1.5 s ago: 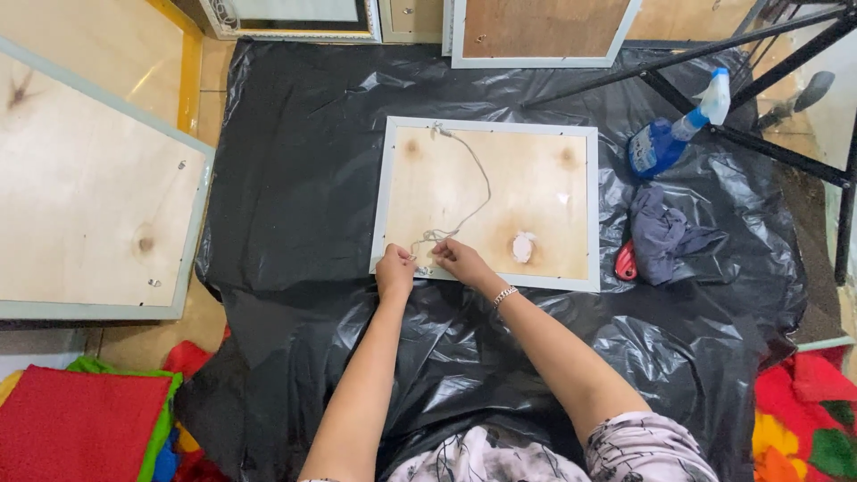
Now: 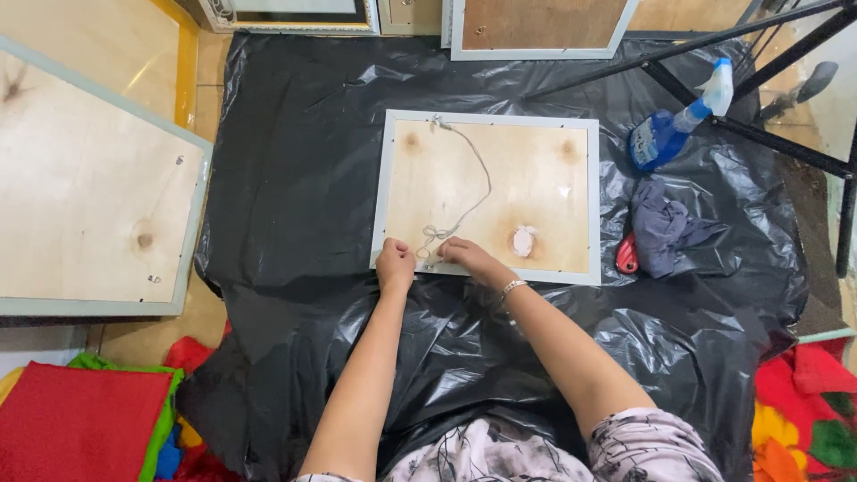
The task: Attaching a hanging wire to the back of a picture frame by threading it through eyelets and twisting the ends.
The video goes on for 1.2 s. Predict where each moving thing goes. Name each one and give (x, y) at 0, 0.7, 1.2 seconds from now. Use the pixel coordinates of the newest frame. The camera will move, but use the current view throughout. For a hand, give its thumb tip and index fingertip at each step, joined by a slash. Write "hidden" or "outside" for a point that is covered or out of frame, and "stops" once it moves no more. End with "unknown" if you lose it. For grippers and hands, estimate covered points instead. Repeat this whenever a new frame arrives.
grey hanging wire: (474, 206) (435, 242) (429, 263)
right hand: (439, 256)/(437, 257) (531, 212)/(536, 211) (548, 221)/(551, 206)

